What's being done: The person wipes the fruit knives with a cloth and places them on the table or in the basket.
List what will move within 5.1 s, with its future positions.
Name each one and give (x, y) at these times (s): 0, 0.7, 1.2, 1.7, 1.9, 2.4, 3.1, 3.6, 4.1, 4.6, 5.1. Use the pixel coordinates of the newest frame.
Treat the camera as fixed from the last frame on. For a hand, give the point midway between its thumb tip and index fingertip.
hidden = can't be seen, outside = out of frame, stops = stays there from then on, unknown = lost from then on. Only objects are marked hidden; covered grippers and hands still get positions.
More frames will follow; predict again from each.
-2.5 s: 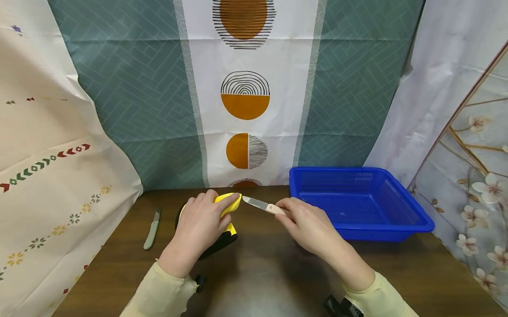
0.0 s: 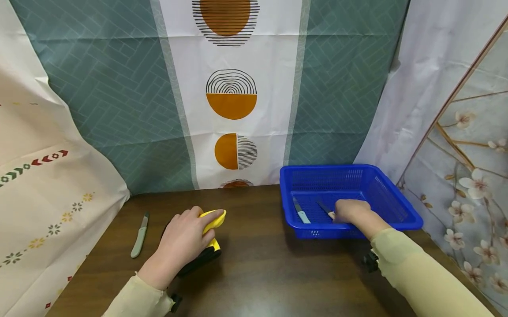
yellow and black knife sharpener: (212, 225) (207, 224) (195, 224) (172, 226) (164, 228) (139, 236) (113, 246) (98, 253) (91, 256) (92, 256) (103, 253)
green-handled fruit knife: (141, 236) (141, 236) (141, 236) (141, 236) (141, 236) (141, 236) (141, 236) (141, 236) (141, 236) (141, 236) (159, 231)
left hand: (214, 221) (210, 220) (197, 220) (176, 224) (167, 226) (144, 231) (116, 241) (100, 247) (92, 251) (92, 253) (104, 249)
right hand: (337, 221) (329, 207) (298, 189) (261, 195) (247, 201) (214, 217) (175, 239) (148, 253) (134, 262) (132, 263) (151, 258)

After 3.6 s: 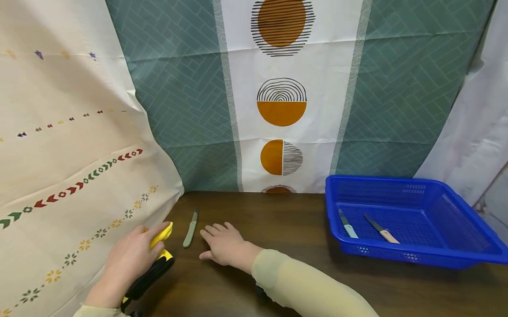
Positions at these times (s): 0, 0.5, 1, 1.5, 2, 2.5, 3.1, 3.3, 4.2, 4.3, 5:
yellow and black knife sharpener: (160, 238) (154, 239) (155, 240) (163, 238) (180, 234) (203, 224) (228, 217) (234, 214) (238, 214) (241, 215) (241, 211)
green-handled fruit knife: (191, 229) (191, 229) (193, 228) (208, 226) (230, 227) (254, 228) (276, 231) (276, 227) (275, 226) (275, 228) (281, 221)
left hand: (162, 233) (155, 236) (155, 237) (164, 235) (182, 230) (205, 220) (229, 213) (235, 211) (240, 211) stops
right hand: (197, 245) (186, 251) (184, 251) (200, 249) (224, 250) (249, 254) (274, 260) (272, 249) (279, 240) (282, 241) (286, 228)

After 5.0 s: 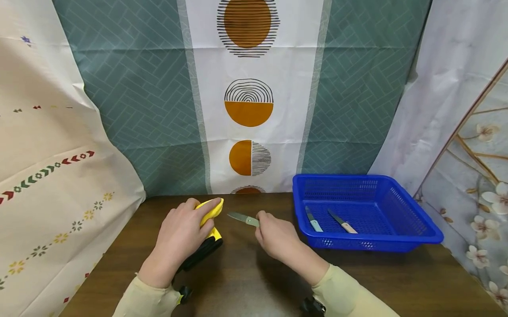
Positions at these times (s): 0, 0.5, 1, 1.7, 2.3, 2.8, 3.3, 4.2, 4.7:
yellow and black knife sharpener: (210, 214) (224, 211) (241, 210) (250, 219) (248, 218) (243, 216) (239, 214) (229, 210) (227, 208)
green-handled fruit knife: (252, 221) (260, 209) (270, 207) stops
left hand: (211, 210) (226, 206) (244, 207) (254, 215) (250, 214) (246, 211) (242, 210) (232, 205) (230, 203)
right hand: (256, 228) (267, 216) (273, 212) (271, 217) (272, 217) stops

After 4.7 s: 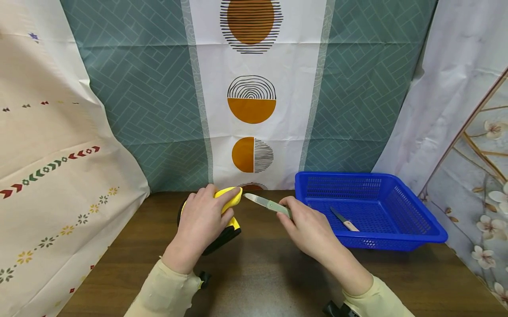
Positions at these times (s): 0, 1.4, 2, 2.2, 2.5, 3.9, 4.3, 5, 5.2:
yellow and black knife sharpener: (229, 204) (253, 217) (246, 212) (243, 211) (239, 210) (248, 211) (255, 216) (245, 211) (242, 210)
left hand: (231, 200) (255, 214) (248, 210) (245, 208) (242, 206) (249, 207) (256, 213) (247, 208) (244, 206)

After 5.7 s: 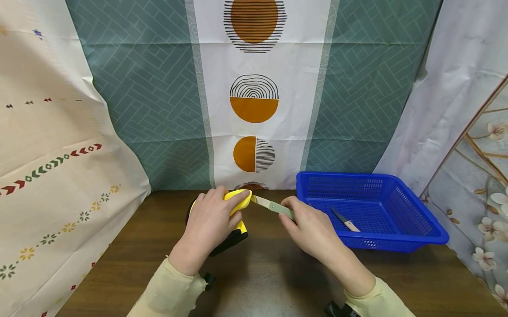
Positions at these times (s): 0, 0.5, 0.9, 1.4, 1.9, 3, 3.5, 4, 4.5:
yellow and black knife sharpener: (237, 207) (234, 206) (233, 205) (239, 205) (247, 210) (253, 215) (246, 210) (237, 206) (230, 204)
left hand: (240, 203) (236, 201) (236, 199) (242, 201) (249, 206) (256, 211) (248, 207) (240, 202) (233, 199)

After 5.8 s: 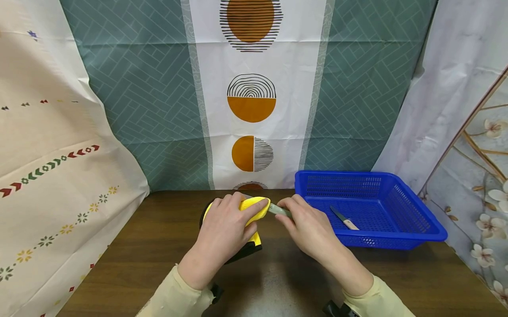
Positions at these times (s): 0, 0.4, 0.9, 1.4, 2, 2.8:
yellow and black knife sharpener: (255, 216) (252, 214) (245, 210) (236, 205) (231, 204) (235, 215)
green-handled fruit knife: (274, 209) (272, 208) (272, 208) (272, 207) (274, 206) (329, 192)
left hand: (257, 213) (254, 211) (247, 206) (239, 202) (233, 200) (236, 212)
right hand: (275, 215) (275, 215) (275, 214) (275, 214) (278, 212) (334, 198)

